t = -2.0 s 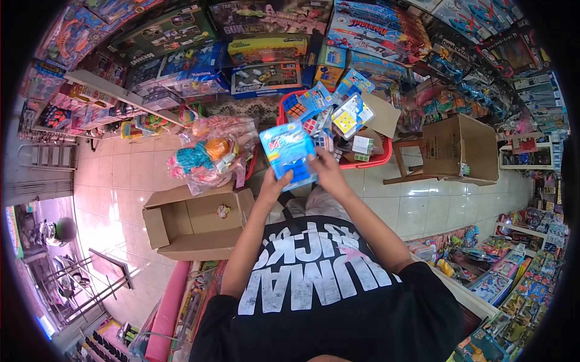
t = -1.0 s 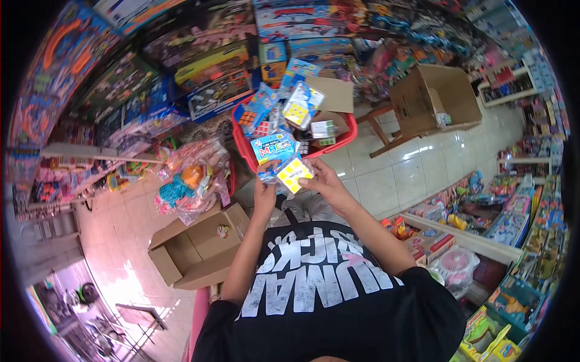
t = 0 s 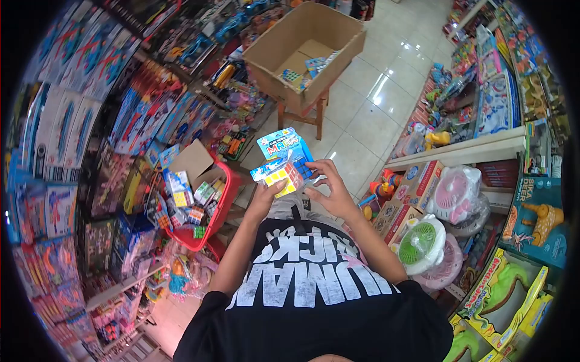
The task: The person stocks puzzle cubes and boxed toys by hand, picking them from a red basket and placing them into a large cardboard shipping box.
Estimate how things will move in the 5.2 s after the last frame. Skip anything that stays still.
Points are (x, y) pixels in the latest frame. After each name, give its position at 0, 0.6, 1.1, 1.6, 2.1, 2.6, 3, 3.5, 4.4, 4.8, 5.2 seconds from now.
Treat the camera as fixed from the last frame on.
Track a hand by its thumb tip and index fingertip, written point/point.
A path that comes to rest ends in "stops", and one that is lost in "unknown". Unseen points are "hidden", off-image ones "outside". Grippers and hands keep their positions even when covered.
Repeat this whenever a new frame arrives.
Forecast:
blue-carded puzzle cube, blue face: (287, 153) (348, 84) (342, 46) (314, 28) (291, 52) (285, 61) (277, 73) stops
bagged puzzle cube, yellow face: (283, 179) (330, 102) (321, 64) (280, 58) (274, 85) (273, 84) (268, 92) stops
left hand: (283, 182)/(284, 168) (332, 98)/(337, 98) (328, 58)/(325, 58) (287, 51)/(275, 55) (273, 80)/(265, 87) (271, 81)/(265, 83) (276, 88)/(268, 85) (282, 81)/(266, 84) (334, 145)/(336, 151) (343, 157)/(346, 162) (348, 187)/(351, 190)
right hand: (306, 192)/(309, 166) (355, 99)/(353, 99) (348, 56)/(349, 55) (315, 28)/(314, 31) (290, 50)/(292, 51) (287, 54)/(287, 58) (279, 66)/(281, 68) (287, 67)/(284, 64) (365, 80)/(367, 83) (352, 88)/(354, 91) (351, 98)/(353, 99)

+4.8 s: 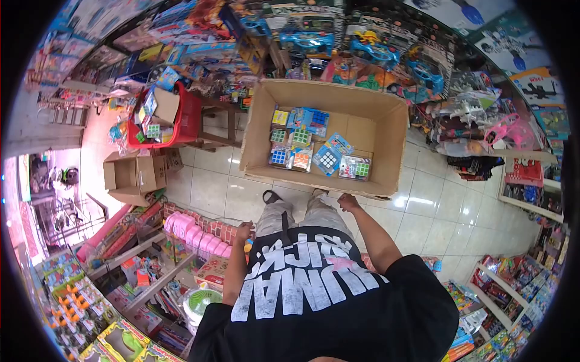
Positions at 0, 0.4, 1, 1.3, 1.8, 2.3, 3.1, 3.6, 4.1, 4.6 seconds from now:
blue-carded puzzle cube, red face: hidden (141, 136) (141, 136) (141, 136) (141, 136) (141, 132) (122, 125) (119, 124) (116, 113) (124, 131)
blue-carded puzzle cube, blue and orange faces: hidden hidden (130, 105) (130, 105) (130, 105) (130, 105) (130, 105) (134, 103) (104, 120) (121, 129)
left hand: (251, 220)/(253, 223) (235, 232)/(237, 234) (216, 247)/(220, 246) (218, 256)/(222, 255) (156, 195)/(160, 196) (128, 130)/(134, 126) (108, 129)/(117, 124) (109, 127)/(114, 122) (107, 119)/(108, 111) (113, 134)/(128, 130)
right hand: (337, 201)/(338, 203) (325, 203)/(328, 205) (262, 193)/(266, 192) (254, 188)/(259, 191) (155, 164)/(159, 164) (136, 128)/(139, 127) (116, 115)/(119, 117) (129, 107)/(130, 92) (101, 125)/(99, 113) (112, 147)/(102, 140)

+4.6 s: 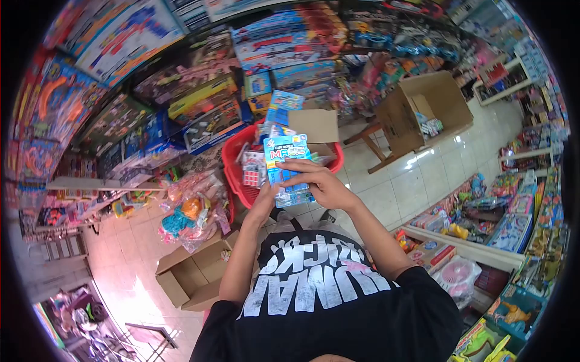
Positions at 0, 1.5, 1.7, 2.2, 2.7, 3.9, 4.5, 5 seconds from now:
blue-carded puzzle cube, red face: (283, 172) (457, 166) (463, 154) (461, 112) (433, 96) (417, 107) (420, 105) (423, 105)
blue-carded puzzle cube, blue and orange faces: (289, 167) (437, 139) (441, 121) (439, 100) (421, 108) (426, 114) (425, 116) (430, 117)
left hand: (276, 180)/(283, 171) (439, 149)/(437, 145) (445, 132)/(439, 125) (445, 109)/(437, 103) (426, 112)/(418, 109) (424, 123)/(420, 116) (432, 126)/(424, 121) (434, 127)/(428, 119)
right hand: (313, 187)/(287, 185) (466, 182)/(468, 174) (473, 166)/(475, 158) (475, 116)/(470, 114) (442, 97)/(442, 90) (425, 107)/(426, 98) (426, 105)/(430, 95) (430, 106)/(435, 97)

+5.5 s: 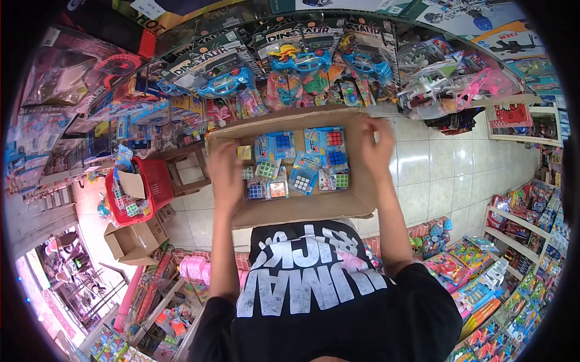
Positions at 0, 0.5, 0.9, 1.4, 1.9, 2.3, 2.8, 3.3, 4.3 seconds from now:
puzzle cube in white, blue and yellow pack: hidden hidden hidden (119, 193) (119, 193) (119, 193) (119, 193) (116, 192) (102, 207)
left hand: (241, 163)/(236, 147) (231, 217)/(232, 212) (239, 256)/(242, 254) (233, 282)/(237, 280) (236, 285)/(239, 281) (191, 281)/(194, 278) (115, 227)/(117, 223) (114, 206)/(116, 194) (96, 210)/(98, 205)
right hand: (368, 126)/(367, 121) (357, 191)/(356, 192) (329, 223)/(333, 223) (274, 225)/(279, 220) (249, 231)/(254, 228) (198, 217)/(204, 216) (108, 218)/(109, 214) (113, 200)/(116, 201) (118, 202)/(118, 192)

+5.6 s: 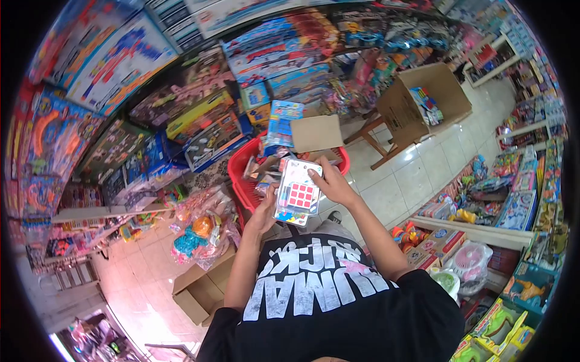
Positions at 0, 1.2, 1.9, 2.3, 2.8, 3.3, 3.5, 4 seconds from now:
puzzle cube in white, blue and yellow pack: (293, 204) (423, 198) (457, 158) (463, 110) (414, 96) (407, 101) stops
white Magic pack cube, red face: (300, 188) (423, 187) (446, 137) (431, 115) (407, 118) (410, 118) (407, 121) (407, 113)
left hand: (269, 191)/(283, 185) (440, 185)/(434, 183) (457, 125)/(455, 125) (445, 105)/(439, 105) (419, 105)/(409, 106) (422, 106)/(416, 111) (416, 110)/(413, 112) (415, 102)/(411, 101)
right hand: (311, 171)/(317, 165) (445, 195)/(442, 190) (471, 146)/(470, 146) (476, 101)/(475, 100) (431, 91)/(428, 81) (425, 96)/(422, 89) stops

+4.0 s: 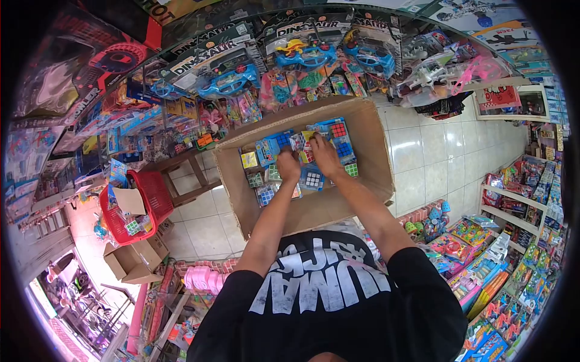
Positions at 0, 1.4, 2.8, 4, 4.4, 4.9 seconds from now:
white Magic pack cube, red and green faces: hidden hidden hidden (123, 235) (121, 234) (100, 237)
left hand: (297, 153)/(291, 149) (291, 255)/(290, 253) (257, 288)/(260, 287) (112, 242)/(112, 240) (121, 236)/(121, 232) (94, 236)/(103, 228)
right hand: (317, 149)/(314, 141) (363, 162)/(361, 162) (259, 228)/(263, 224) (180, 198)/(181, 196) (128, 235)/(127, 232) (104, 251)/(101, 247)

